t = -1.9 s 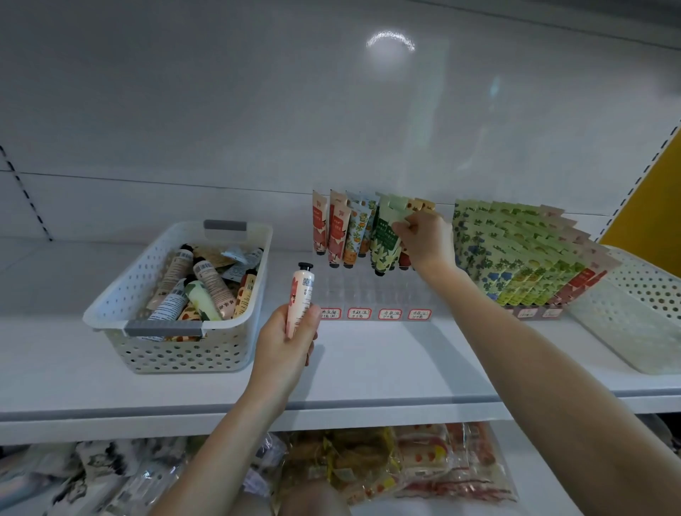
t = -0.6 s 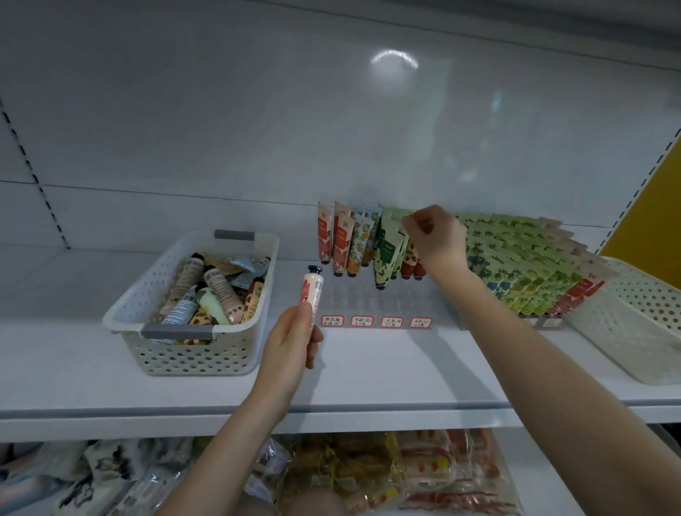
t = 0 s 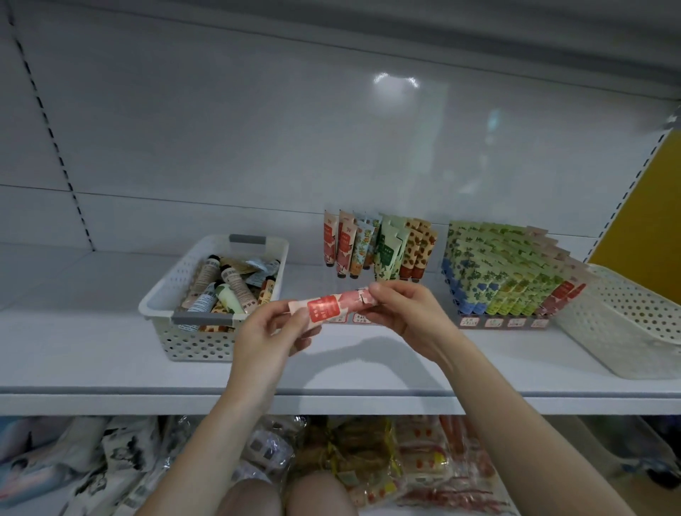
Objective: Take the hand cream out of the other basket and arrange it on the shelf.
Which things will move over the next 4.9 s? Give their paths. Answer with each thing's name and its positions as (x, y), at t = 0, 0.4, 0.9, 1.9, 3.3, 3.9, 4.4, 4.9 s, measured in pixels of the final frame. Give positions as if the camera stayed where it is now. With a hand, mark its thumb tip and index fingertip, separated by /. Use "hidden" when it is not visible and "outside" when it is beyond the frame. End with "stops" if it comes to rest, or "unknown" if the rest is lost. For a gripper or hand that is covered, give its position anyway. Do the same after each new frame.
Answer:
pink hand cream tube: (334, 306) (342, 331) (361, 273) (338, 248) (341, 246) (327, 245) stops
left hand: (306, 308)/(303, 299) (319, 301)/(325, 294) (322, 324)/(321, 312) (319, 342)/(316, 335) (319, 342)/(316, 334) (289, 283)/(289, 275) (252, 293)/(214, 264) (234, 297)/(222, 294)
right hand: (367, 289)/(363, 293) (346, 332)/(345, 323) (364, 273)/(370, 273) (336, 238)/(343, 235) (336, 246)/(341, 259) (333, 259)/(331, 267) (246, 255)/(248, 269) (232, 280)/(240, 279)

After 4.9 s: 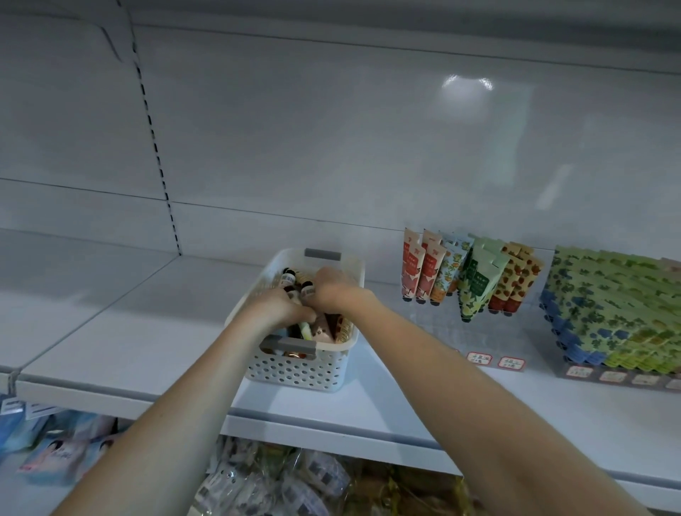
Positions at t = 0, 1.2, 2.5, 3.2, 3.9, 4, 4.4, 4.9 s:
pink hand cream tube: (318, 317) (424, 280) (421, 270) (419, 271) (417, 275) (415, 277) (413, 278) (410, 280)
green hand cream tube: (303, 325) (377, 333) (360, 328) stops
blue and orange hand cream tube: hidden (355, 300) (331, 308) (331, 304) stops
left hand: (311, 318)/(298, 313) (413, 331)/(388, 289) (369, 305)/(358, 293) (370, 303)/(358, 288) (370, 301)/(358, 284) stops
right hand: (310, 299)/(319, 301) (433, 274)/(407, 290) (417, 269)/(424, 283) (415, 271)/(422, 281) (416, 276)/(422, 283) (416, 275)/(421, 285) (416, 275)/(419, 285) (411, 280)/(418, 292)

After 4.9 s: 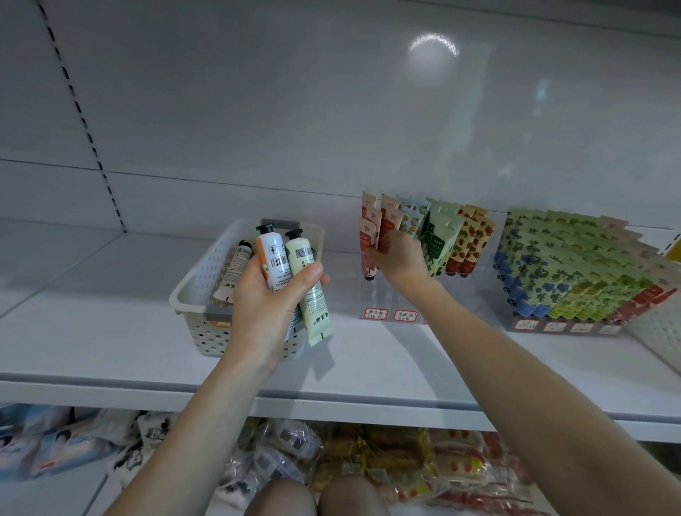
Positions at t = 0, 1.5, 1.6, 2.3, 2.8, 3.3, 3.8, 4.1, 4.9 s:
green hand cream tube: (309, 288) (304, 289) (304, 289) (305, 289) (302, 290) (298, 290) (299, 290) (304, 284) (398, 284)
blue and orange hand cream tube: (275, 266) (270, 266) (270, 266) (270, 266) (267, 267) (263, 267) (264, 266) (269, 263) (298, 272)
left hand: (318, 264)/(305, 246) (316, 264)/(303, 250) (316, 264)/(302, 250) (315, 265)/(304, 250) (314, 267)/(301, 253) (309, 267)/(297, 255) (309, 266)/(297, 252) (309, 255)/(300, 244) (336, 261)/(332, 261)
right hand: (369, 246)/(377, 258) (370, 245)/(375, 257) (369, 245)/(375, 258) (374, 249)/(380, 254) (372, 250)/(379, 254) (369, 252)/(376, 257) (367, 253)/(378, 260) (381, 246)/(383, 255) (451, 258)/(427, 283)

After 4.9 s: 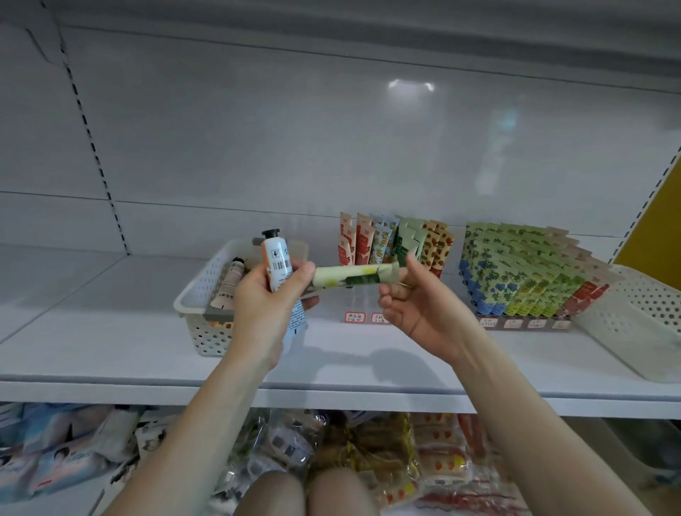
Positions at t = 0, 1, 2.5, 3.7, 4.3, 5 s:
green hand cream tube: (354, 276) (446, 269) (419, 263) (412, 275) (416, 269) (415, 268)
blue and orange hand cream tube: (280, 271) (336, 309) (337, 306) stops
left hand: (310, 263)/(307, 262) (353, 296)/(351, 313) (347, 288)/(352, 302) (347, 284)/(354, 297) (345, 287)/(351, 301) (343, 286)/(348, 298)
right hand: (397, 257)/(378, 275) (457, 263)/(454, 277) (424, 254)/(427, 263) (394, 238)/(400, 243) (423, 236)/(418, 245) (414, 236)/(417, 243)

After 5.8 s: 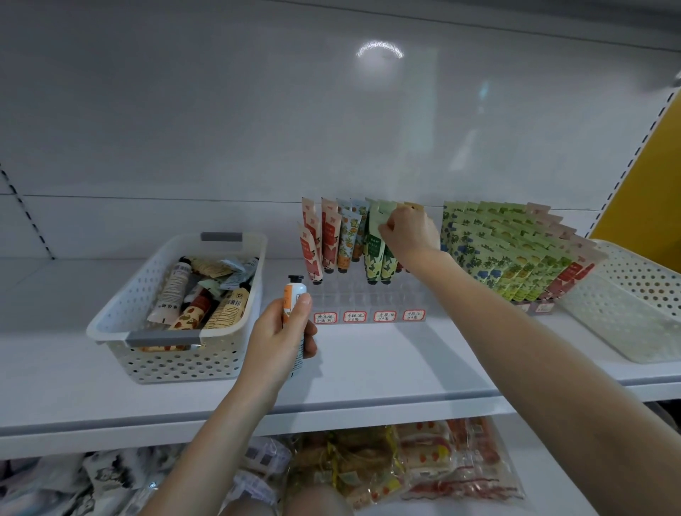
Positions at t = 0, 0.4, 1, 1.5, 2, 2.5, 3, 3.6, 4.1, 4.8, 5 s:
blue and orange hand cream tube: (295, 314) (292, 312) (291, 316) (290, 315) (291, 315) (299, 310) (351, 280) (386, 168) (374, 189) (361, 242) (360, 243)
left hand: (303, 288)/(314, 303) (301, 287)/(311, 302) (300, 292)/(310, 309) (298, 291)/(309, 307) (289, 273)/(308, 273) (282, 288)/(269, 266) (313, 285)/(321, 305) (342, 227)/(339, 219) (352, 219)/(354, 212) (345, 223)/(351, 207) (343, 224)/(351, 207)
right hand: (391, 222)/(397, 238) (384, 220)/(391, 232) (397, 226)/(398, 240) (390, 223)/(398, 239) (359, 260)/(355, 276) (333, 325)/(327, 327) (380, 261)/(376, 273) (411, 135)/(409, 150) (389, 154)/(391, 166) (372, 204)/(372, 210) (371, 202)/(370, 210)

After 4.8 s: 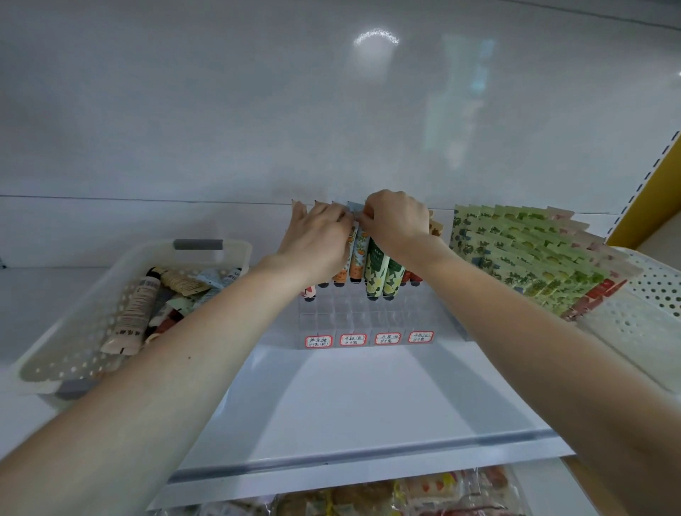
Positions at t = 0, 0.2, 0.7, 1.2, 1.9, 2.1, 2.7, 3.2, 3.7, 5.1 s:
blue and orange hand cream tube: (360, 251) (359, 252) (358, 255) (359, 254) (352, 263) (352, 263) (352, 263) (352, 263) hidden hidden
blue and orange hand cream tube: (213, 281) (213, 281) (213, 281) (213, 281) (213, 281) (213, 281) (213, 281) (210, 297) (222, 221) (352, 256)
pink hand cream tube: (133, 313) (133, 313) (133, 313) (133, 313) (133, 313) hidden hidden hidden (112, 232) (269, 349)
yellow and red hand cream tube: (165, 326) (165, 326) (165, 326) (165, 326) (165, 326) (165, 326) (165, 326) (166, 329) (81, 276) (238, 407)
left hand: (341, 232)/(349, 212) (340, 233)/(349, 212) (335, 240)/(343, 219) (339, 234)/(347, 213) (267, 298)/(250, 305) (170, 329)/(159, 327) (167, 341)/(146, 321) (163, 351)/(152, 337) (127, 280)/(106, 282) (284, 378)/(266, 392)
right hand: (373, 208)/(373, 215) (372, 207)/(371, 215) (374, 212)/(372, 216) (370, 210)/(372, 222) (335, 216)/(338, 231) (281, 244)/(283, 257) (188, 279)/(206, 285) (206, 260)/(213, 268) (246, 192)/(243, 208) (371, 230)/(380, 250)

